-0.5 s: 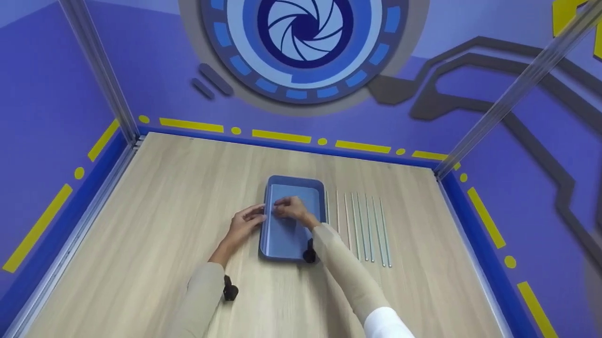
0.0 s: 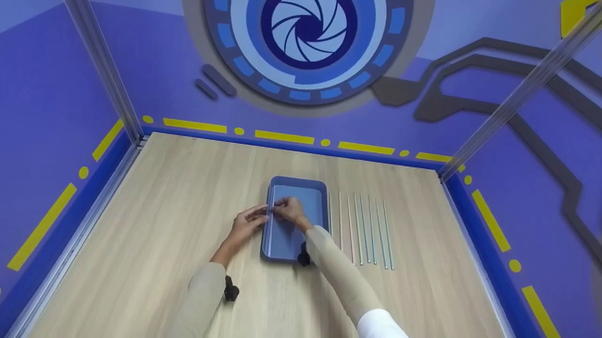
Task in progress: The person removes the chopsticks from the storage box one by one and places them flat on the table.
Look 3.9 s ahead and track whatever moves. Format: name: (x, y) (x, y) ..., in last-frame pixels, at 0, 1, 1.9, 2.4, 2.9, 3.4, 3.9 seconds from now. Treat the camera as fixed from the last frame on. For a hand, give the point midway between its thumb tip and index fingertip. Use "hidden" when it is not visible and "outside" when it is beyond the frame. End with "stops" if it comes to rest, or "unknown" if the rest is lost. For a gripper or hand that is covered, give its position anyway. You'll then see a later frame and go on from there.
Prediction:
light purple chopstick: (272, 221) (294, 219) (306, 224) (310, 221) (320, 221) (336, 226) (350, 226)
right hand: (278, 211) (292, 217) (303, 216) (310, 213) (320, 211) (335, 212) (349, 212)

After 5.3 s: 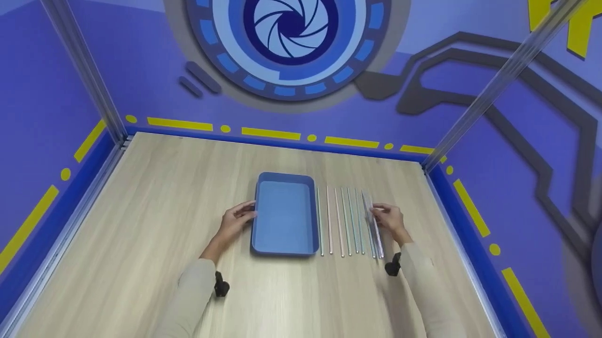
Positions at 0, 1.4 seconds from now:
right hand: (375, 211) (385, 217)

